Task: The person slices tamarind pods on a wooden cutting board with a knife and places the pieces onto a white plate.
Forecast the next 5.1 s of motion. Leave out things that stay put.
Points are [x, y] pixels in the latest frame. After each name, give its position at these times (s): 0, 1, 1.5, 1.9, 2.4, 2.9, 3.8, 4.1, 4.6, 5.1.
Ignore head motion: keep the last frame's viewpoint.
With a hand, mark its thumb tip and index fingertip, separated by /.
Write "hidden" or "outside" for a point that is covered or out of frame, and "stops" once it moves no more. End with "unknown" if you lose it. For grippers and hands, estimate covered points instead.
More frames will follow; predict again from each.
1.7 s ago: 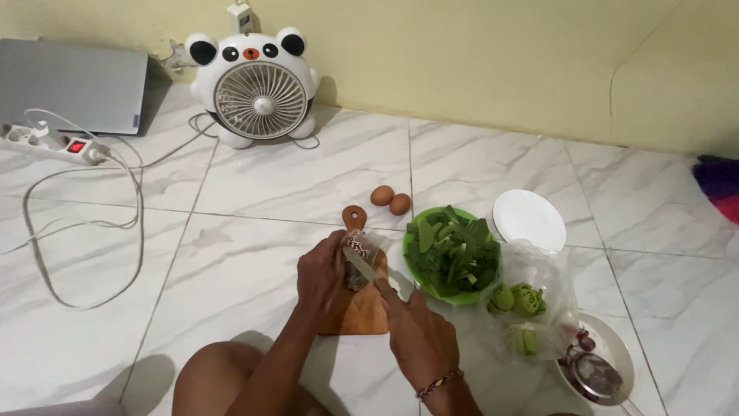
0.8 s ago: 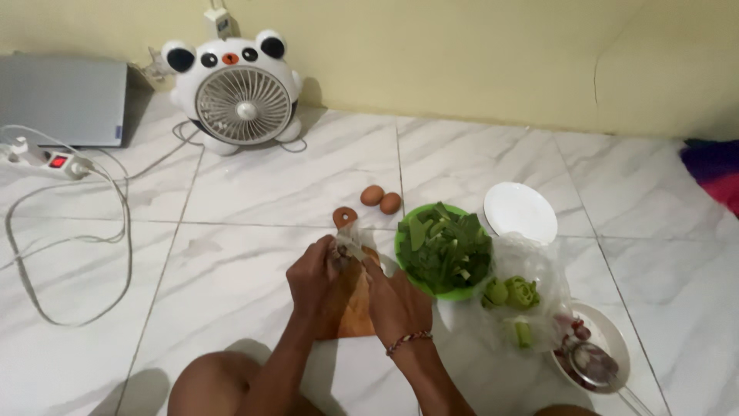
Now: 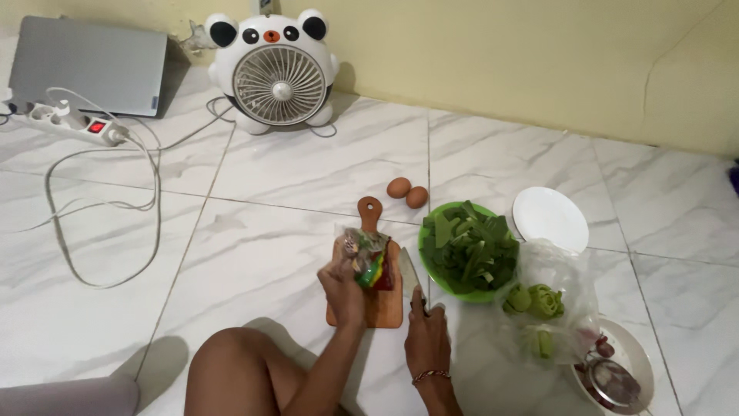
printed plastic food packet: [367, 259] [364, 262] [351, 256] [337, 251] [336, 256] [303, 248] [293, 247] stops
small brown tamarind pod: hidden hidden hidden hidden hidden hidden hidden [286, 244] [363, 269] [373, 268]
left hand: [346, 263]/[340, 264] [353, 273]/[350, 253] [314, 248]/[310, 252] [298, 247]/[297, 252] [312, 241]/[314, 243] [272, 234]/[268, 239] [266, 247]/[259, 234] [267, 246]/[257, 230] [335, 264]/[333, 245] [375, 275]/[369, 266]
right hand: [414, 316]/[419, 288] [358, 274]/[371, 253] [377, 250]/[378, 253] [363, 252]/[364, 254] [338, 242]/[342, 242] [314, 230]/[320, 234] [285, 253]/[287, 234] [286, 256]/[291, 241] [359, 277]/[371, 261] [413, 326]/[429, 293]

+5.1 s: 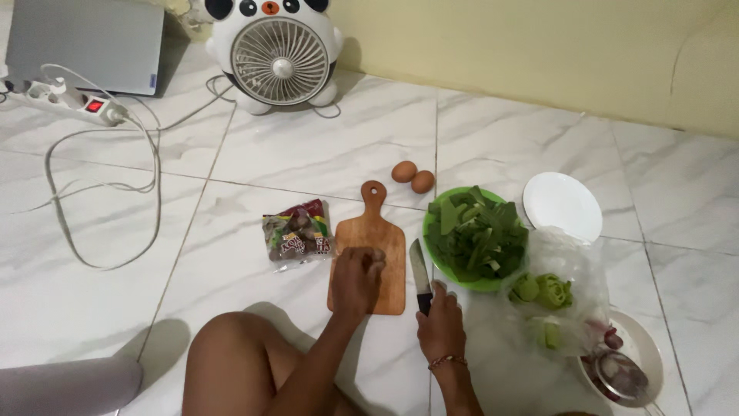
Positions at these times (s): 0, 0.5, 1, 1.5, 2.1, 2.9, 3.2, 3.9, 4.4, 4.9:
black-handled knife: [424, 294] [409, 296] [397, 298] [394, 298] [390, 298] [389, 295] [388, 294] [392, 300] [385, 294] [382, 294]
left hand: [380, 264]/[374, 255] [375, 258]/[370, 250] [374, 252]/[368, 252] [374, 253]/[369, 254] [373, 252]/[370, 255] [374, 251]/[371, 255] [371, 252]/[368, 253] [361, 255]/[358, 254] stops
right hand: [419, 316]/[435, 283] [408, 314]/[414, 291] [393, 320]/[400, 294] [395, 330]/[398, 291] [393, 332]/[396, 286] [391, 330]/[395, 281] [391, 325]/[395, 280] [395, 334]/[403, 291] [390, 327]/[389, 281] [384, 327]/[385, 285]

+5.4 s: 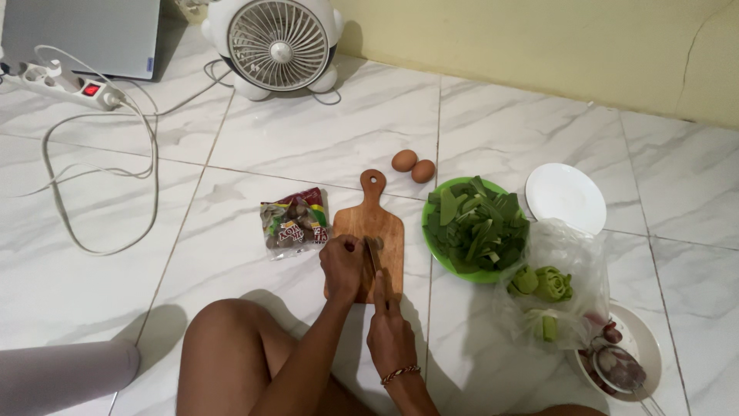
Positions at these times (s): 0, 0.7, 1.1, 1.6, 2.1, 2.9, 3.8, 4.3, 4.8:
black-handled knife: [379, 284] [379, 286] [376, 294] [394, 308] [393, 301] [387, 296] [374, 291] stops
left hand: [361, 240]/[357, 245] [359, 239]/[356, 243] [350, 235]/[355, 232] [376, 247]/[382, 238] [366, 239]/[369, 246] [358, 247]/[350, 244] [345, 248]/[347, 258] [349, 248]/[347, 257] [351, 249]/[347, 256]
right hand: [382, 320]/[385, 275] [385, 322]/[387, 274] [384, 322]/[387, 281] [398, 319]/[400, 293] [399, 307]/[387, 285] [388, 312]/[399, 277] [379, 318]/[383, 278] [376, 321]/[377, 280] [379, 326]/[377, 280]

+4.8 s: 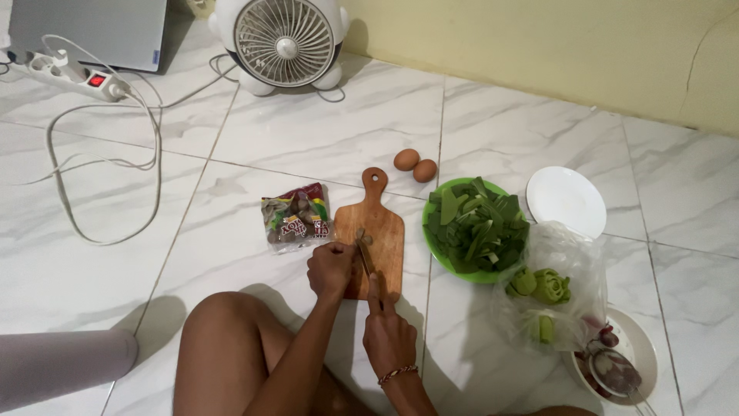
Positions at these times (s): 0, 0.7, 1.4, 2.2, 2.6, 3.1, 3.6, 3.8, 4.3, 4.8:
black-handled knife: [372, 284] [381, 296] [388, 271] [525, 246] [579, 231] [578, 236] [571, 238] [591, 247] [591, 243] [562, 259]
green bowl of chopped greens: [475, 229] [475, 229] [475, 229] [475, 229] [475, 229] [475, 229] [471, 230] [470, 220] [487, 157] [484, 149]
small brown tamarind pod: [359, 243] [362, 239] [366, 240] [504, 207] [554, 204] [431, 218] stops
left hand: [353, 245]/[349, 252] [349, 246]/[347, 249] [371, 252]/[368, 230] [521, 208]/[519, 190] [566, 206]/[563, 196] [539, 189]/[540, 184] [461, 270]/[431, 261] [466, 259]/[454, 260] [488, 190]/[481, 195] [528, 215]/[520, 217]
right hand: [379, 323]/[379, 277] [391, 330]/[393, 286] [399, 289]/[401, 259] [527, 256]/[537, 234] [574, 246]/[587, 226] [568, 246]/[585, 228] [563, 245]/[570, 234] [582, 254]/[592, 245] [582, 245]/[586, 239] [558, 255]/[567, 254]

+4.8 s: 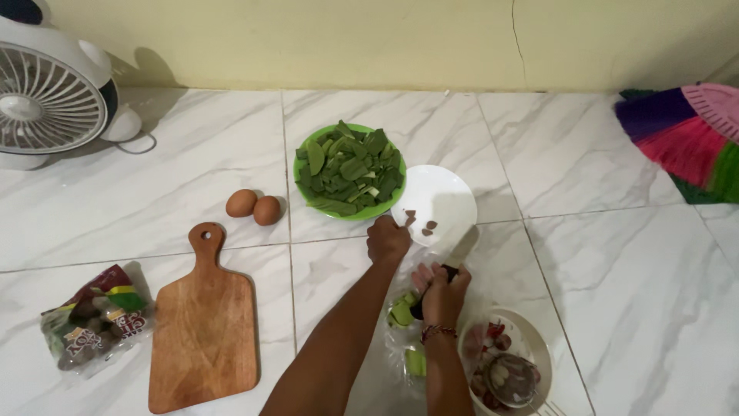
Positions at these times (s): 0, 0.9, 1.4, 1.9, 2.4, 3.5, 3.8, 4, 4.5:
black-handled knife: [448, 270] [478, 266] [326, 296] [320, 305] [314, 332] [216, 380] [227, 385] [229, 383] [206, 391]
printed plastic food packet: [97, 319] [97, 319] [97, 319] [97, 319] [97, 319] [38, 329] [59, 330] stops
white plate: [433, 206] [335, 266] [329, 264] stops
left hand: [406, 229]/[400, 232] [277, 261]/[281, 259] [273, 285]/[263, 273] [278, 280]/[276, 262] [229, 307]/[233, 280] [84, 341]/[63, 326] [187, 354]/[185, 328] [188, 351]/[180, 318] [184, 348]/[172, 349]
right hand: [441, 269]/[454, 262] [470, 270]/[480, 256] [327, 313]/[326, 286] [322, 327]/[325, 300] [313, 351]/[319, 324] [208, 403]/[221, 366] outside/[234, 377] outside/[237, 368] outside/[216, 371]

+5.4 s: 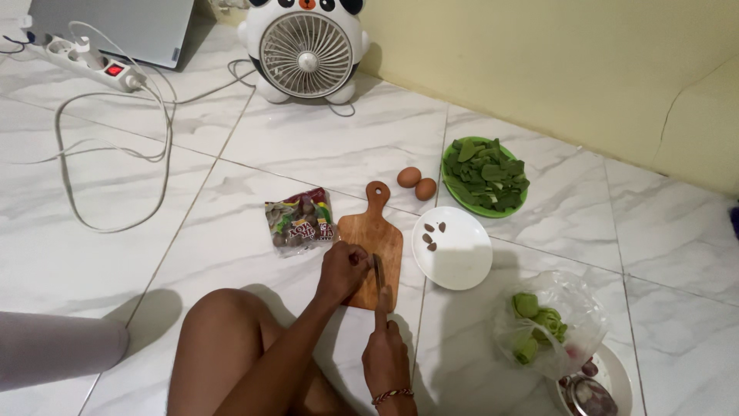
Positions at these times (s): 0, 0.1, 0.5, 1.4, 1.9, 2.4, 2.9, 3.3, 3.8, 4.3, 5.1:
black-handled knife: [380, 300] [380, 301] [379, 301] [376, 300] [372, 295] [370, 287] [393, 303] [433, 304] [441, 307] [467, 307] [396, 307]
small brown tamarind pod: [371, 260] [372, 260] [373, 258] [367, 258] [368, 256] [369, 254] [373, 262] [383, 265] [395, 265] [462, 246] [384, 257]
left hand: [370, 261]/[363, 261] [372, 261]/[363, 260] [376, 258]/[363, 257] [360, 254]/[357, 257] [359, 251]/[357, 256] [360, 249]/[356, 254] [367, 258]/[363, 250] [375, 262]/[371, 256] [403, 273]/[398, 258] [469, 251]/[465, 246] [379, 253]/[377, 257]
right hand: [379, 339]/[389, 291] [380, 339]/[388, 290] [377, 335]/[386, 288] [376, 330]/[387, 287] [372, 332]/[381, 285] [370, 329]/[380, 279] [397, 336]/[403, 295] [434, 322]/[444, 286] [440, 325]/[453, 291] [462, 324]/[481, 297] [395, 329]/[406, 294]

